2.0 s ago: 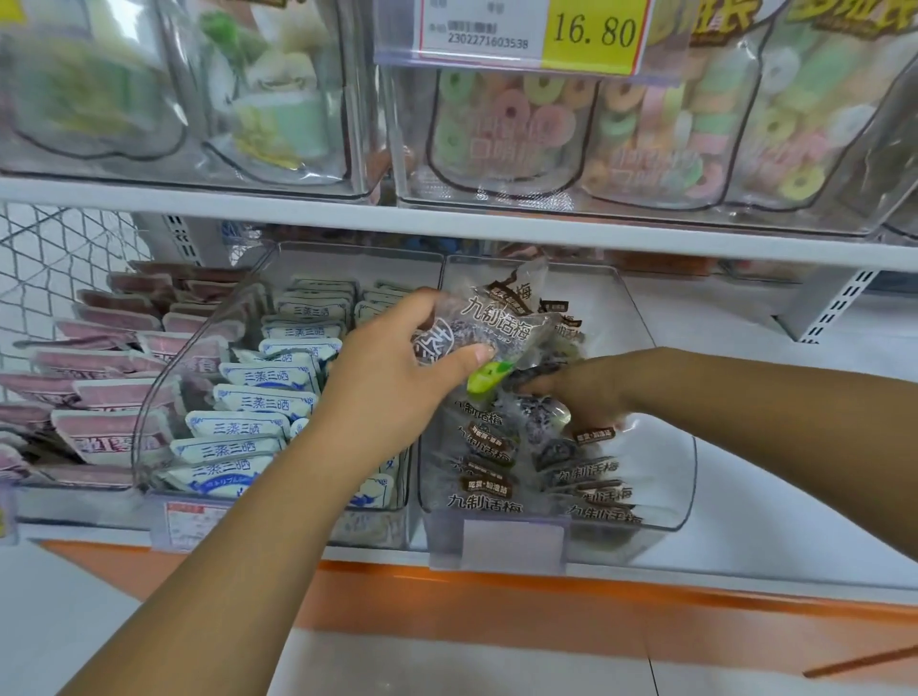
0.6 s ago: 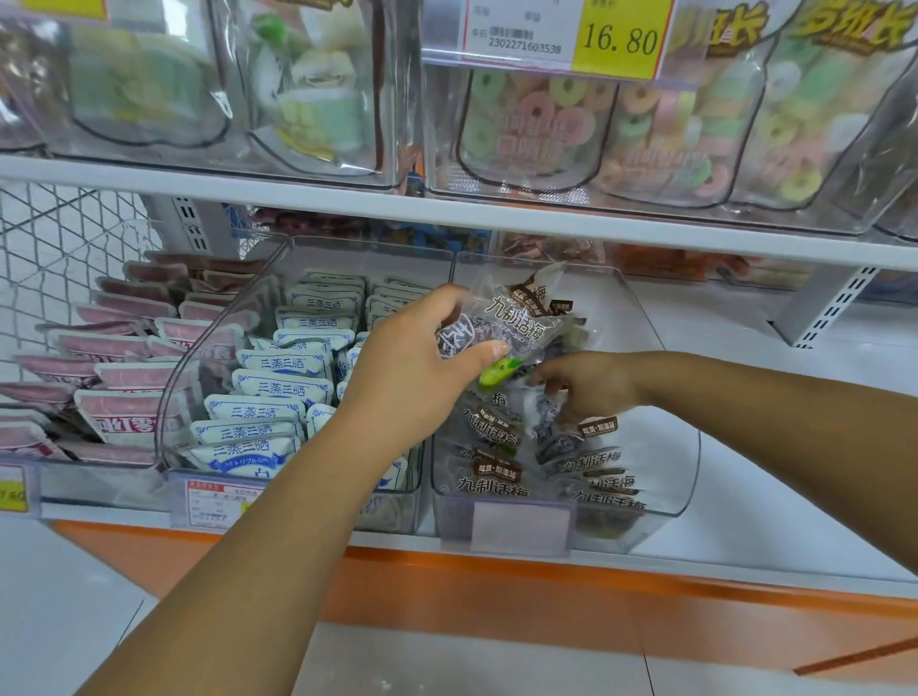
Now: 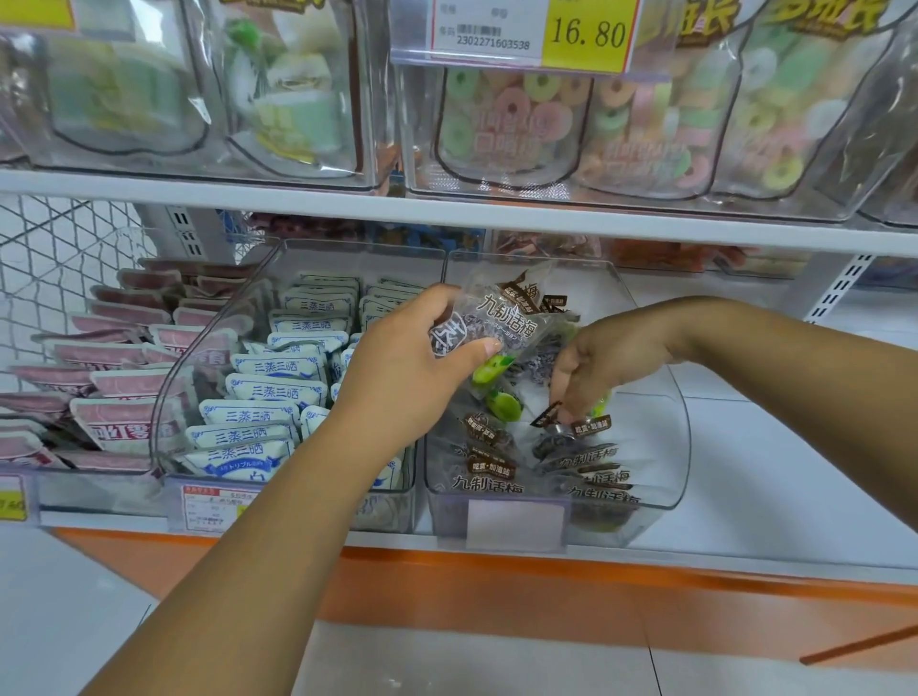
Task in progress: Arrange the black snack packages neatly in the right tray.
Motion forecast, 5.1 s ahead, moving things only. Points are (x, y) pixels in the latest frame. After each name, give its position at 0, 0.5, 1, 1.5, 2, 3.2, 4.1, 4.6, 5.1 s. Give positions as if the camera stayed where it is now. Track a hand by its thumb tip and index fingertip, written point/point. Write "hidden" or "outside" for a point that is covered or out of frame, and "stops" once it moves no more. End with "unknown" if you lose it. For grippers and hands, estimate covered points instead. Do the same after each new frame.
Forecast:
black plum snack packet: (495, 324) (567, 343) (580, 358) (582, 364) (582, 374) (564, 394) stops
black plum snack packet: hidden hidden hidden hidden hidden (485, 369) (495, 386) (490, 373) (480, 376)
left hand: (498, 338)/(482, 309) (565, 340)/(554, 305) (569, 381)/(541, 330) (581, 423)/(543, 380) (550, 398)/(554, 400) (453, 386)/(453, 326) (501, 354)/(512, 349) (466, 357)/(473, 320) (436, 364)/(446, 324)
right hand: (559, 421)/(558, 416) (605, 414)/(584, 413) (571, 385)/(553, 324) (587, 384)/(563, 301) (580, 350)/(533, 335) (507, 371)/(494, 352) (507, 411)/(495, 367) (485, 450)/(480, 383) (462, 443)/(473, 406)

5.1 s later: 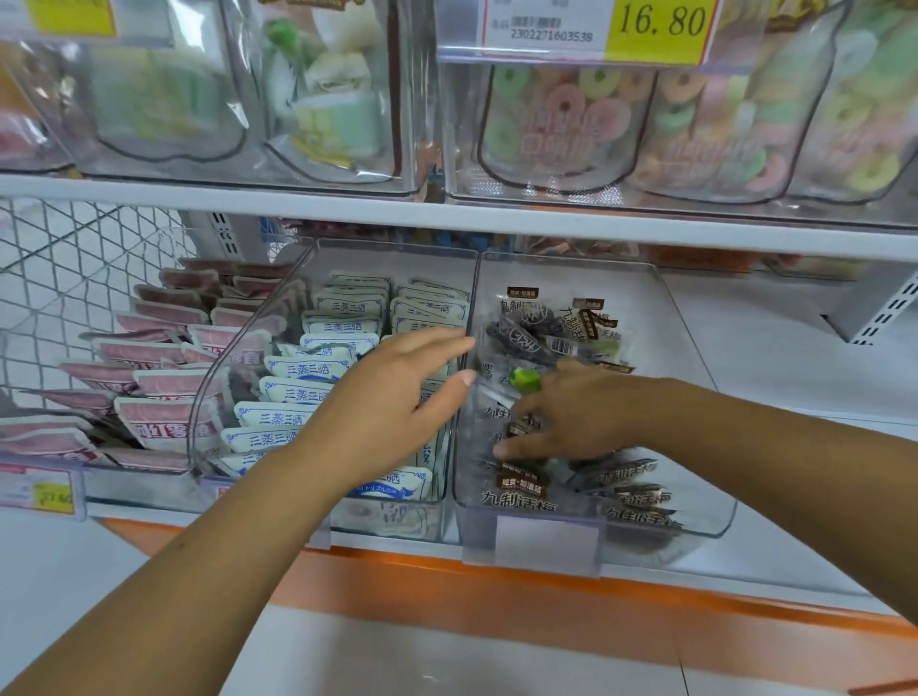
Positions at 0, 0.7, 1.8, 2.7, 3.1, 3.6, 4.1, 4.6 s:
left hand: (469, 373)/(480, 330) (498, 405)/(503, 360) (489, 387)/(500, 328) (486, 386)/(496, 330) (486, 386)/(498, 331) (487, 386)/(497, 330) (510, 371)/(513, 306) (493, 370)/(487, 303)
right hand: (493, 454)/(504, 414) (539, 357)/(531, 353) (540, 351)/(546, 354) (522, 339)/(525, 337) (545, 316)/(537, 314) (541, 352)/(507, 330) (539, 334)/(528, 323) (519, 300)/(518, 303)

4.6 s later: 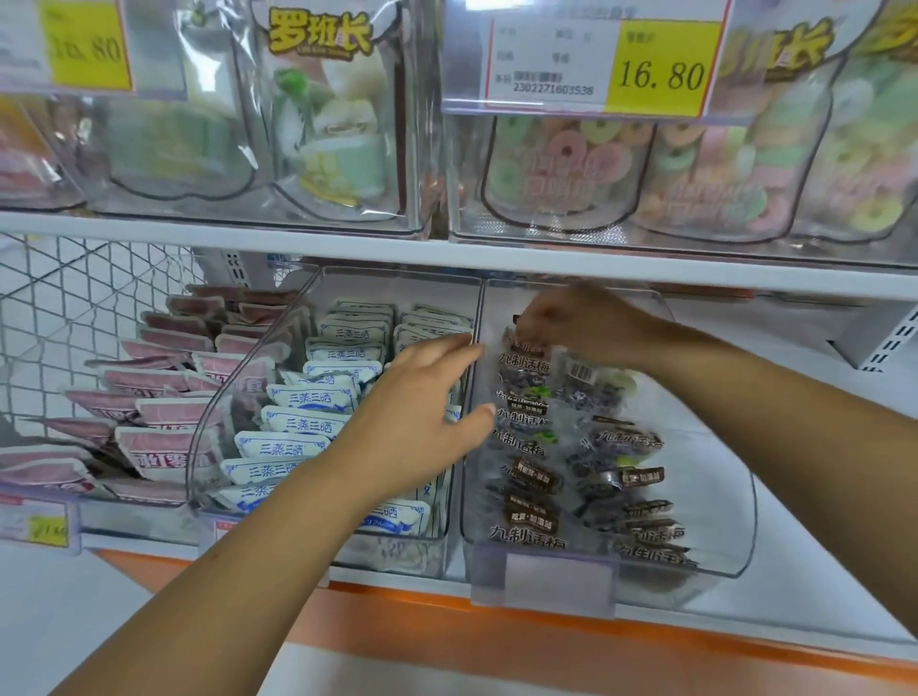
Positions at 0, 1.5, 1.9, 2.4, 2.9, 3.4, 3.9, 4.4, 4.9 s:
black plum snack packet: (591, 385) (610, 387) (620, 381) (623, 394) (675, 347) (610, 395) (616, 414) stops
black plum snack packet: hidden hidden hidden hidden hidden (590, 346) (588, 358) (615, 350) (604, 361)
left hand: (496, 401)/(490, 332) (605, 379)/(590, 376) (599, 402)/(583, 351) (593, 386)/(582, 357) (635, 435)/(640, 378) (602, 457)/(598, 410) (601, 438)/(612, 398) (620, 439)/(615, 399) (646, 415)/(599, 326)
right hand: (522, 328)/(521, 331) (594, 467)/(591, 346) (667, 379)/(639, 365) (638, 392)/(646, 358) (667, 341)/(665, 304) (609, 403)/(588, 393) (605, 344)/(608, 350) (606, 307)/(607, 320) (603, 326)/(600, 330)

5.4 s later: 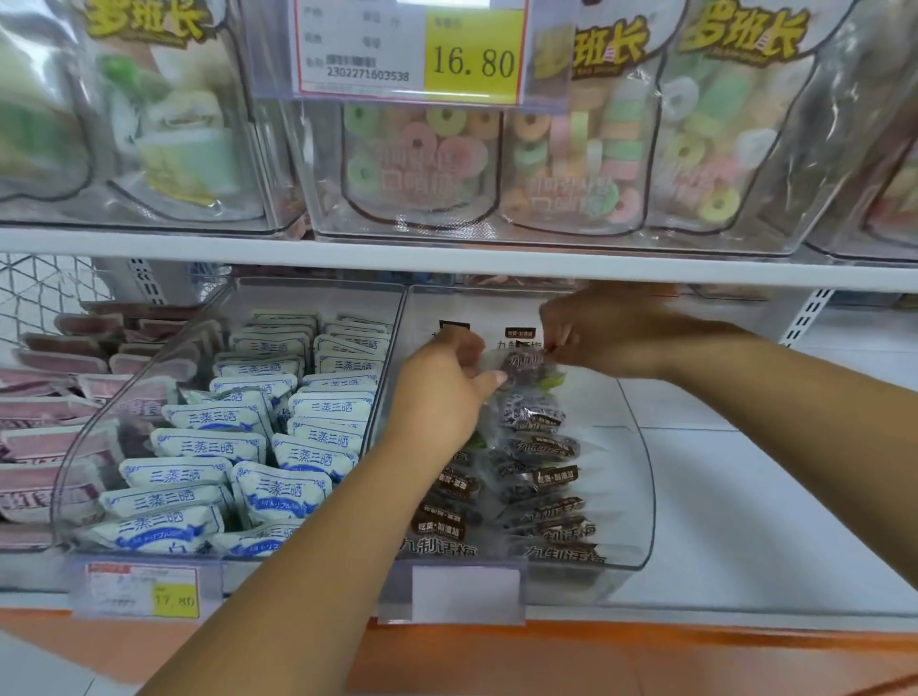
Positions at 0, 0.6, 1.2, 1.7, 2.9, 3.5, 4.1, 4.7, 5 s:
black plum snack packet: (526, 364) (528, 382) (541, 393) (544, 409) (512, 380) (512, 380) (512, 380) hidden hidden
left hand: (502, 370)/(486, 349) (516, 443)/(508, 390) (546, 449)/(511, 370) (530, 430)/(502, 396) (518, 427)/(498, 375) (520, 429)/(489, 370) (517, 413)/(521, 407) (499, 406)/(500, 329) (396, 439)/(386, 369)
right hand: (544, 357)/(550, 352) (551, 371)/(524, 394) (552, 383)/(558, 385) (538, 397)/(536, 373) (535, 335)/(532, 336) (527, 377)/(519, 377) (547, 385)/(548, 382) (535, 451)/(536, 406) (519, 436)/(523, 394)

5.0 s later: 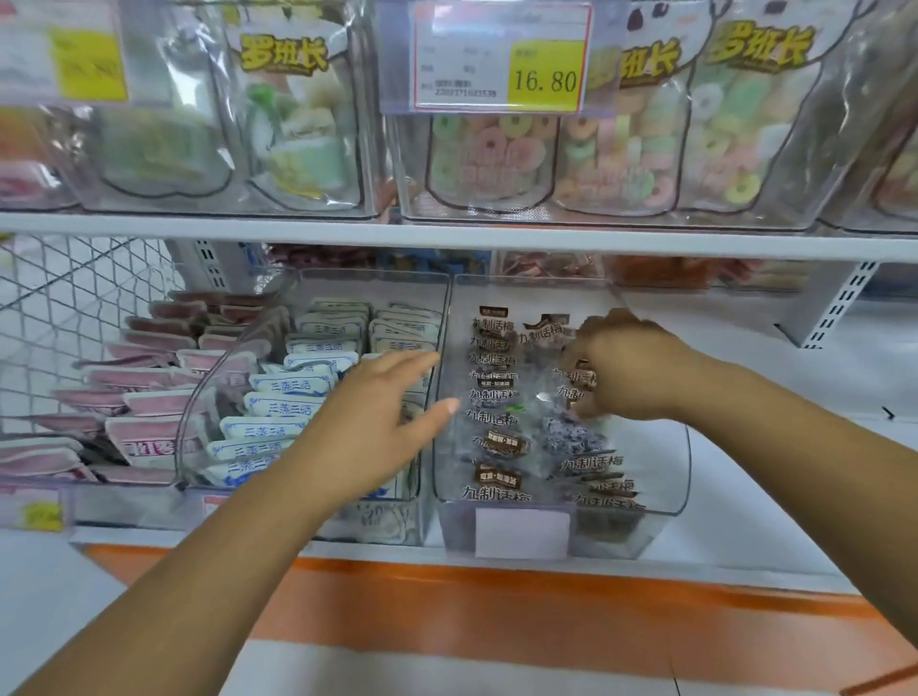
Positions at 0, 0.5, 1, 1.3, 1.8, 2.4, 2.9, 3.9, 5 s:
left hand: (456, 400)/(443, 343) (457, 440)/(451, 352) (478, 480)/(467, 406) (476, 485)/(469, 459) (472, 489)/(462, 478) (489, 435)/(503, 391) (525, 428)/(536, 359) (592, 389)/(581, 328) (556, 359)/(518, 329)
right hand: (560, 406)/(562, 371) (495, 464)/(490, 419) (495, 421)/(488, 363) (490, 454)/(492, 463) (506, 414)/(498, 407) (575, 446)/(562, 421) (581, 442)/(579, 399) (556, 324)/(545, 319) (550, 325)/(552, 318)

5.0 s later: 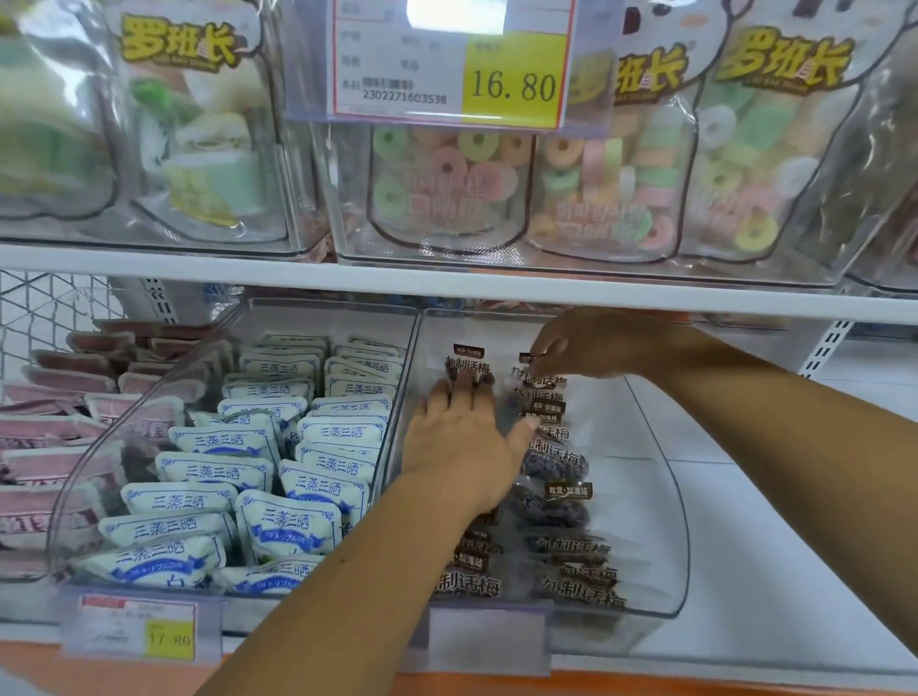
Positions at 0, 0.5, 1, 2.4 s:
clear plastic tray: (531, 491) (531, 491) (531, 491) (519, 518)
left hand: (533, 411)/(491, 372) (509, 389)/(489, 336) (476, 471)/(493, 423) (509, 595)/(511, 495)
right hand: (527, 368)/(529, 359) (536, 405)/(522, 372) (549, 469)/(547, 439) (542, 566)/(550, 480)

